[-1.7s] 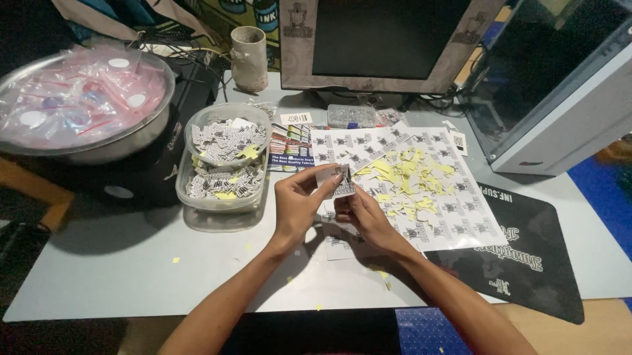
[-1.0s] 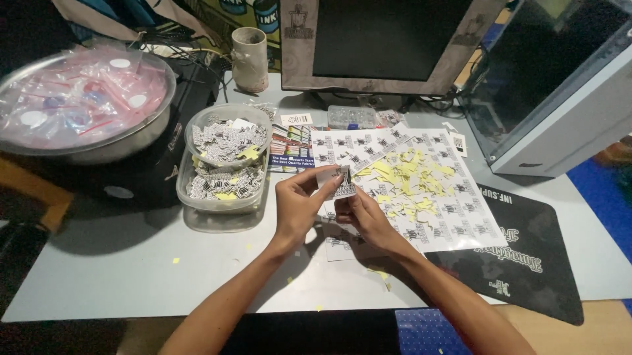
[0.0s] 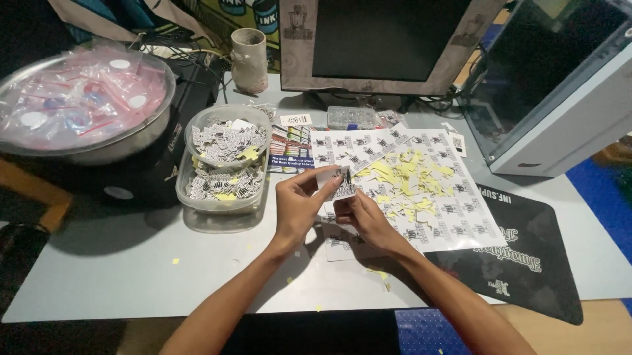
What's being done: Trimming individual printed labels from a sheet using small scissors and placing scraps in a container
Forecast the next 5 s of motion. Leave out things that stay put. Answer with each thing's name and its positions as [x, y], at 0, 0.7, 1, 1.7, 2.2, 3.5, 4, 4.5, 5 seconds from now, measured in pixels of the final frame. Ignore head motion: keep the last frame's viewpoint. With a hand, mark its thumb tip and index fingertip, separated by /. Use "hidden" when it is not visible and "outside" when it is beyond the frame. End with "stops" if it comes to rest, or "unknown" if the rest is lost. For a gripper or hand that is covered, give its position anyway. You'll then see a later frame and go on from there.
right hand: [353, 197]/[335, 198] [354, 198]/[335, 198] [352, 197]/[334, 195] [353, 197]/[333, 198] [353, 197]/[335, 196] [352, 198]/[336, 199] [352, 195]/[335, 197] [352, 194]/[332, 185] [352, 194]/[330, 189]

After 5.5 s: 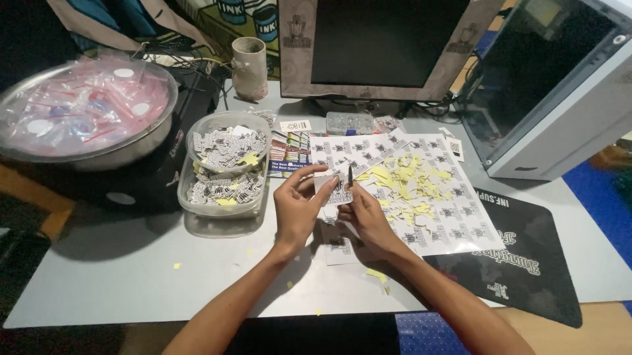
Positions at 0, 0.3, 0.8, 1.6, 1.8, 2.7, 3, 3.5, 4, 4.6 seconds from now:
small printed label: [336, 188] [336, 191] [333, 180] [325, 164] [327, 166] [331, 167] stops
small black scissors: [351, 180] [368, 176] [374, 180] [344, 188] [342, 188] [342, 188] [343, 188] [343, 187] [343, 188] [367, 181]
left hand: [337, 184]/[328, 168] [339, 189]/[327, 169] [342, 181]/[325, 162] [326, 176]/[320, 168] [331, 177]/[325, 168] [335, 178]/[328, 172] stops
right hand: [354, 191]/[336, 182] [362, 184]/[346, 184] [351, 191]/[347, 192] [348, 194]/[326, 198] [345, 196]/[330, 210] [345, 197]/[337, 210] [344, 196]/[337, 211] [345, 195]/[338, 210] [344, 194]/[336, 208] [353, 190]/[343, 188]

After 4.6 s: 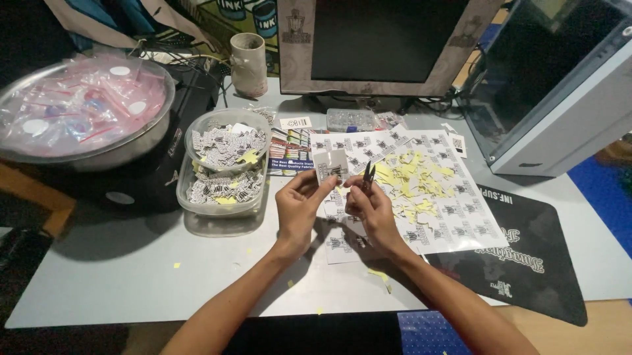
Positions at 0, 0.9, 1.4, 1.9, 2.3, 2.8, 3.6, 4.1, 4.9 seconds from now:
small printed label: [332, 167] [352, 197] [341, 186] [342, 191] [344, 195] [345, 195] [346, 195] [340, 192] [329, 188]
small black scissors: [368, 178] [379, 179] [350, 183] stops
left hand: [337, 179]/[327, 169] [353, 187]/[350, 174] [338, 176]/[336, 166] [341, 182]/[334, 169] [346, 185]/[336, 174] [345, 185]/[337, 174] [347, 184]/[337, 173] [340, 181]/[330, 167] [338, 180]/[326, 164]
right hand: [354, 188]/[344, 186] [360, 183]/[354, 177] [359, 189]/[333, 180] [356, 192]/[332, 186] [357, 195]/[335, 192] [355, 194]/[334, 196] [351, 194]/[336, 197] [355, 193]/[331, 192] [349, 197]/[327, 192]

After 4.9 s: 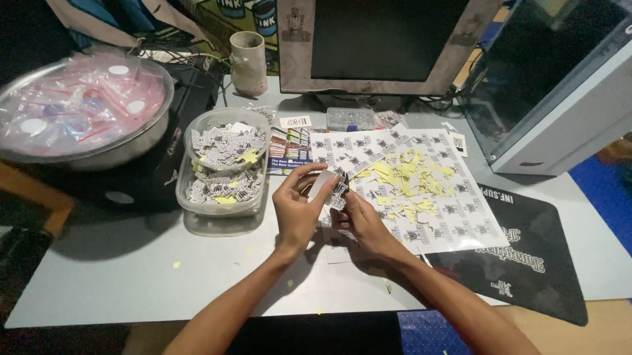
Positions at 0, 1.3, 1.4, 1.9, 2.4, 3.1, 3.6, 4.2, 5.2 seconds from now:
small printed label: [329, 188] [322, 179] [322, 179] [319, 177] [326, 170] [329, 166] stops
left hand: [338, 180]/[326, 164] [335, 178]/[320, 161] [334, 177]/[320, 160] [334, 178]/[318, 157] [337, 176]/[314, 150] [329, 176]/[320, 164] stops
right hand: [349, 197]/[327, 192] [342, 198]/[329, 216] [342, 198]/[329, 217] [340, 200]/[327, 217] [345, 193]/[334, 211] [342, 194]/[332, 212] [344, 195]/[333, 212] [348, 192]/[335, 209] [347, 194]/[328, 204]

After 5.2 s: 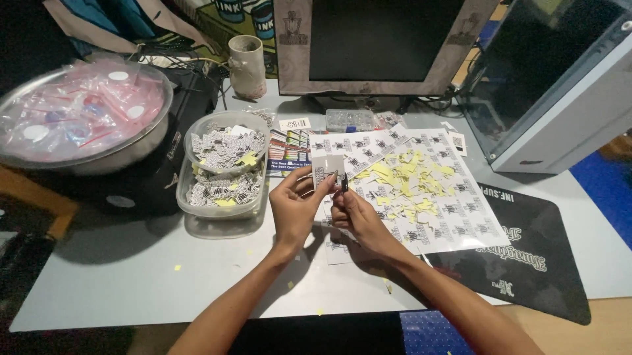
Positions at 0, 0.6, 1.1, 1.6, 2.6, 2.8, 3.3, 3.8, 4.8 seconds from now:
small black scissors: [345, 185] [342, 187] [340, 187] [336, 191] [336, 188] [336, 187] [333, 194] [335, 190] [346, 188]
left hand: [331, 179]/[319, 163] [326, 178]/[314, 162] [325, 176]/[314, 163] [326, 175]/[317, 164] [326, 177]/[319, 164] [323, 176]/[319, 162] [319, 173]/[314, 159] [324, 174]/[318, 161] [339, 183]/[331, 175]
right hand: [345, 195]/[327, 205] [344, 194]/[333, 211] [342, 195]/[331, 212] [338, 199]/[329, 217] [339, 198]/[327, 214] [338, 197]/[326, 214] [336, 199]/[311, 209] [341, 196]/[318, 210] [351, 191]/[335, 206]

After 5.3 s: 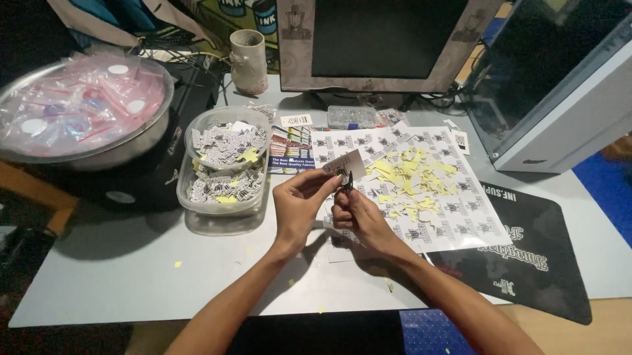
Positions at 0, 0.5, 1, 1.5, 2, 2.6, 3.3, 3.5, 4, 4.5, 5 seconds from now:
left hand: [342, 180]/[335, 172] [342, 181]/[333, 171] [341, 181]/[332, 169] [342, 180]/[333, 169] [341, 179]/[336, 167] [338, 176]/[331, 160] stops

